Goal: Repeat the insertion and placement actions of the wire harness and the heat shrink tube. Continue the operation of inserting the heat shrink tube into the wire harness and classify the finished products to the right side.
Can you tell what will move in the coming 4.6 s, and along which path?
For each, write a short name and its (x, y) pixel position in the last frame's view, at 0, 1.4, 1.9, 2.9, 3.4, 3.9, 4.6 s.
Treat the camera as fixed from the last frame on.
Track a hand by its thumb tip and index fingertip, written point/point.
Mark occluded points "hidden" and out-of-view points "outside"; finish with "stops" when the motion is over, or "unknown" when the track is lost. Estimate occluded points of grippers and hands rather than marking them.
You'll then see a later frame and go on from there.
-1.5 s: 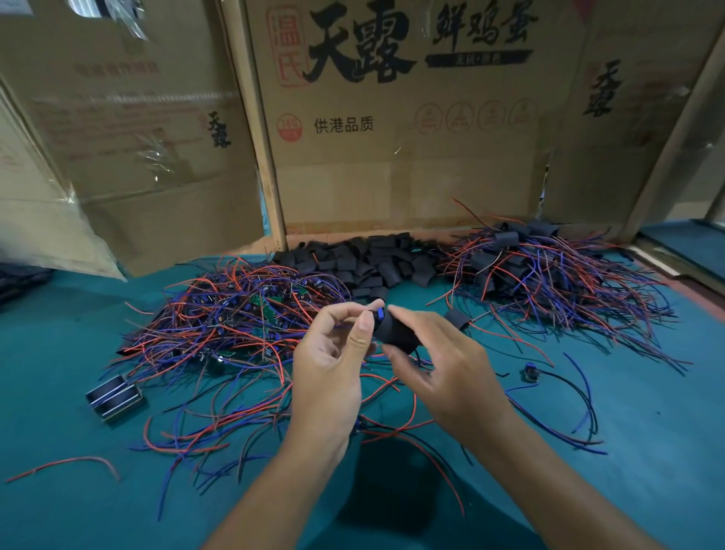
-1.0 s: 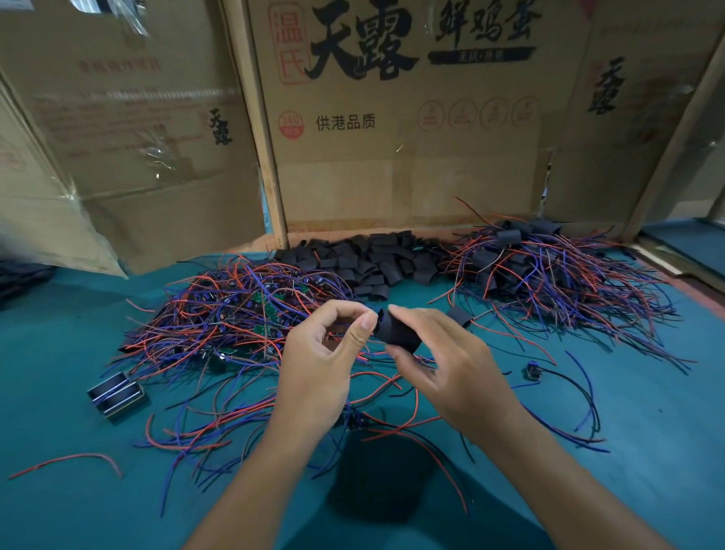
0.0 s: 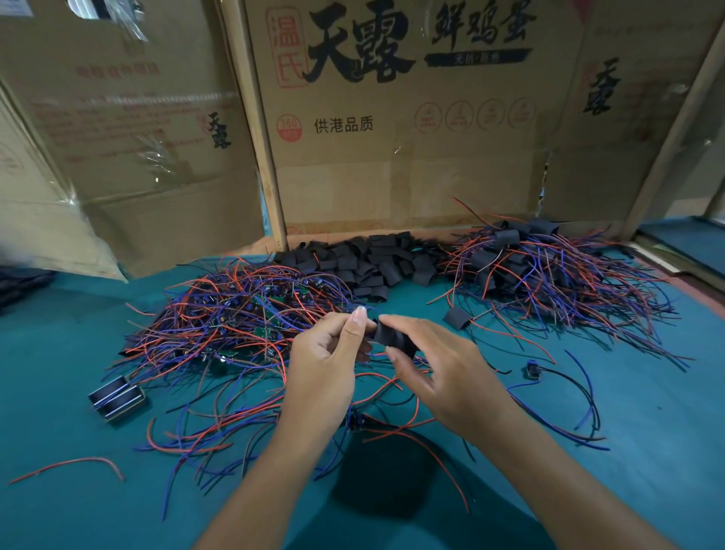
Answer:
black heat shrink tube: hidden hidden hidden (403, 369) (421, 354) (425, 350) (414, 350)
small circuit board with colored wires: hidden hidden hidden hidden hidden (261, 239) (261, 301)
left hand: (360, 310)/(379, 328) (350, 349)/(340, 364) (348, 342)/(342, 354) (416, 382)/(407, 348) (307, 277)/(283, 286) (275, 235)/(269, 256) (267, 295)/(269, 302)
right hand: (391, 350)/(382, 316) (398, 269)/(403, 266) (396, 280)/(402, 284) (399, 353)/(380, 368) (416, 337)/(406, 343) (421, 335)/(411, 340) (407, 362)/(404, 343)

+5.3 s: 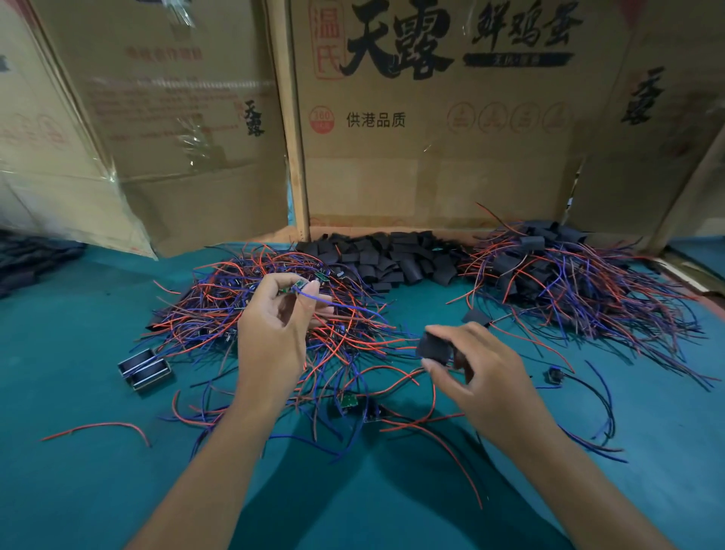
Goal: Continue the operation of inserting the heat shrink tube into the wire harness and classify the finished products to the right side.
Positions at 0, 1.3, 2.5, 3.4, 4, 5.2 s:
black heat shrink tube: (436, 349) (443, 337) (435, 344) (423, 361) (415, 356) (413, 361)
small circuit board with colored wires: (291, 290) (304, 285) (331, 298) (367, 333) (394, 349) (399, 356)
left hand: (312, 282)/(309, 288) (317, 279)/(309, 272) (344, 296)/(336, 283) (372, 318)/(374, 327) (393, 341)/(389, 346) (392, 340)/(404, 360)
right hand: (426, 364)/(427, 333) (431, 345)/(441, 336) (421, 353)/(439, 340) (418, 383)/(439, 361) (406, 365)/(413, 343) (407, 370)/(407, 352)

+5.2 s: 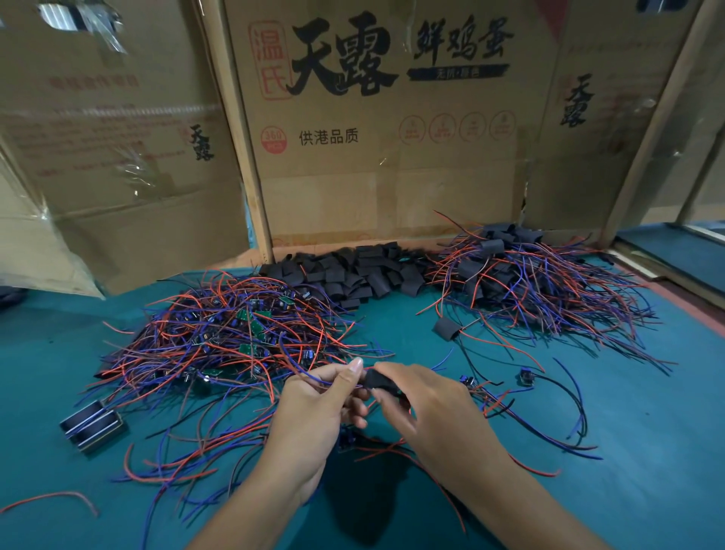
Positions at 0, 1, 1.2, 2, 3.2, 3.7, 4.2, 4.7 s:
black heat shrink tube: hidden hidden hidden (378, 288) (377, 365) (383, 362) (417, 338) (420, 337)
small circuit board with colored wires: hidden hidden hidden hidden hidden hidden (255, 306) (267, 318)
left hand: (359, 362)/(373, 382) (301, 341)/(279, 382) (291, 340)/(270, 383) (322, 357)/(308, 358) (327, 338)/(321, 344) (287, 307)/(287, 292) (263, 302)/(268, 303) (253, 309)/(272, 310)
right hand: (377, 393)/(376, 374) (474, 224)/(489, 203) (402, 279)/(413, 273) (381, 274)/(383, 284) (366, 369)/(366, 360) (380, 359)/(375, 355) (415, 335)/(411, 336) (412, 350)/(410, 325)

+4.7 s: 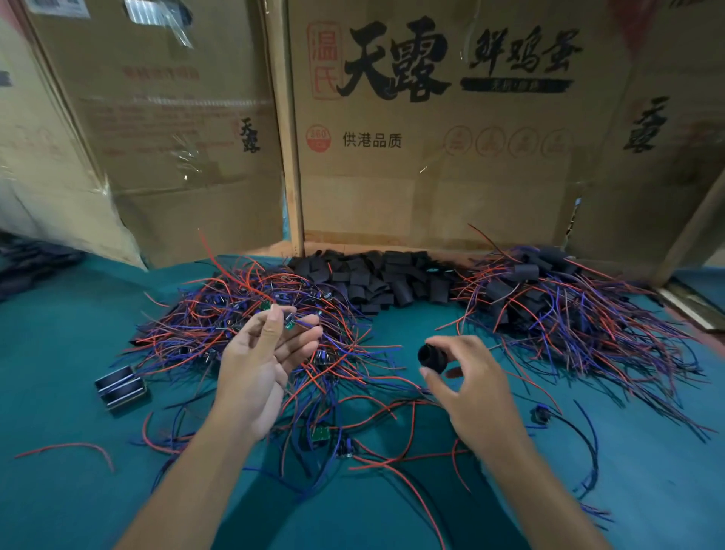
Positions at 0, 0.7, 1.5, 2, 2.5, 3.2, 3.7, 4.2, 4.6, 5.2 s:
black heat shrink tube: (433, 357) (413, 364) (395, 378) (396, 378) (393, 380) (394, 382) (416, 362) hidden hidden hidden
small circuit board with colored wires: (284, 318) (295, 325) (339, 346) (377, 371) (379, 374) (383, 377) (410, 357) hidden hidden hidden
left hand: (272, 307)/(290, 310) (286, 311)/(301, 318) (332, 332)/(337, 340) (374, 364)/(373, 362) (382, 380)/(379, 371) (378, 374)/(374, 380) (363, 364)/(358, 377) (349, 361)/(341, 369) (357, 368)/(348, 381) (388, 404)/(373, 362)
right hand: (423, 368)/(424, 344) (403, 379)/(407, 350) (386, 392)/(393, 369) (386, 394)/(393, 371) (383, 396)/(386, 369) (390, 398)/(388, 372) (408, 367)/(411, 356) (521, 239)/(540, 223) (414, 287)/(427, 292) (398, 353)/(404, 376)

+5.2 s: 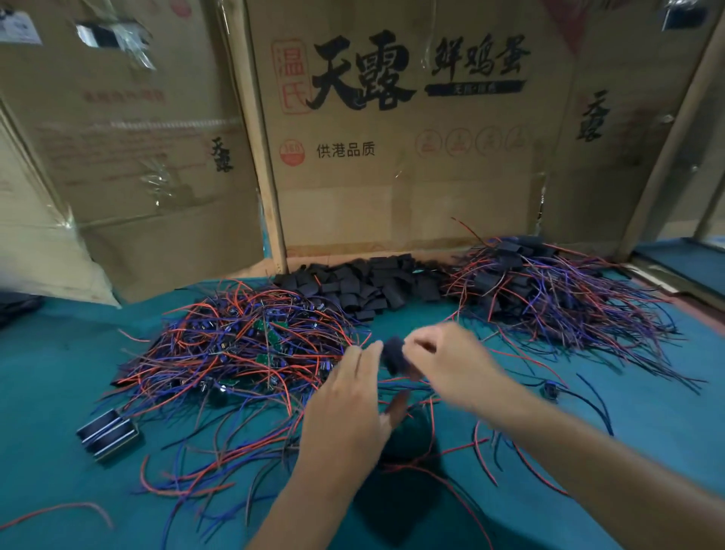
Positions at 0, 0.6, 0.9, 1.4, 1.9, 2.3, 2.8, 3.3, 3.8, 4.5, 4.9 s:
black heat shrink tube: (394, 356) (413, 386) (425, 491) (410, 508) (407, 476) (409, 479) (410, 499) (407, 435) (406, 451) (420, 433) (427, 434)
small circuit board with colored wires: hidden hidden hidden hidden hidden hidden hidden (271, 317) (313, 326) (298, 315) (295, 316)
left hand: (405, 403)/(384, 364) (421, 425)/(417, 368) (370, 392)/(361, 367) (302, 358)/(302, 364) (258, 361)/(257, 348) (266, 368)/(258, 349) (276, 362)/(263, 357) (276, 324)/(278, 303) (301, 328)/(317, 306) (313, 327)/(295, 299) (308, 327)/(291, 297)
right hand: (407, 350)/(418, 372) (419, 393)/(409, 385) (421, 391)/(423, 395) outside/(389, 490) (378, 494)/(392, 472) (380, 510)/(398, 468) outside/(401, 480) (394, 450)/(418, 428) (410, 414)/(428, 416) (413, 427)/(398, 408) (406, 439)/(409, 416)

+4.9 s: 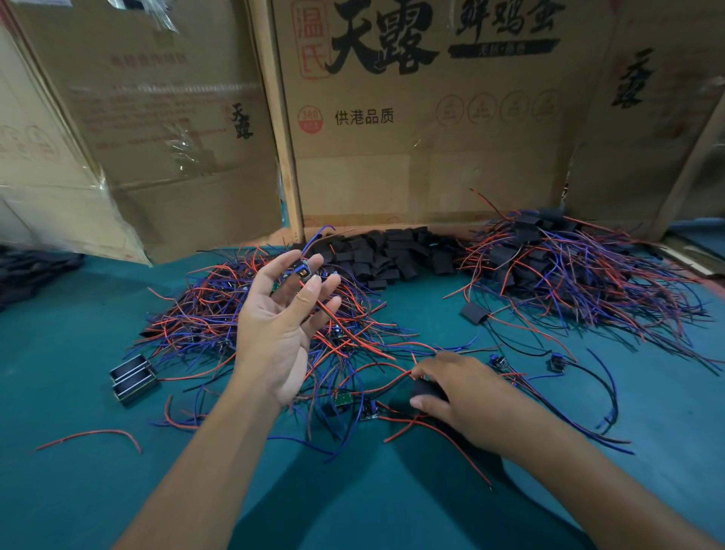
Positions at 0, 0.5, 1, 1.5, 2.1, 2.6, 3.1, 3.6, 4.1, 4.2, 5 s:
black heat shrink tube: (427, 394) (417, 363) (398, 367) (395, 366) (428, 337) (428, 334) (425, 337) (425, 337) (425, 346) (424, 347) hidden
small circuit board with colored wires: (302, 272) (299, 270) (295, 269) (307, 277) (388, 314) (409, 327) (409, 330) (410, 332) (413, 339) (412, 340) hidden
left hand: (314, 282)/(300, 255) (312, 281)/(297, 256) (307, 278)/(292, 254) (319, 280)/(305, 260) (382, 314)/(386, 302) (402, 330)/(401, 324) (413, 332)/(404, 326) (415, 330)/(407, 334) (408, 329)/(406, 344) (406, 329)/(408, 342) (390, 338)/(374, 356)
right hand: (406, 397)/(411, 377) (402, 374)/(402, 354) (389, 382)/(386, 353) (385, 376)/(386, 349) (419, 343)/(420, 325) (418, 345)/(421, 319) (418, 344)/(417, 321) (418, 342)/(415, 320) (422, 347)/(416, 341) (418, 349)/(414, 341) (475, 205)/(489, 195)

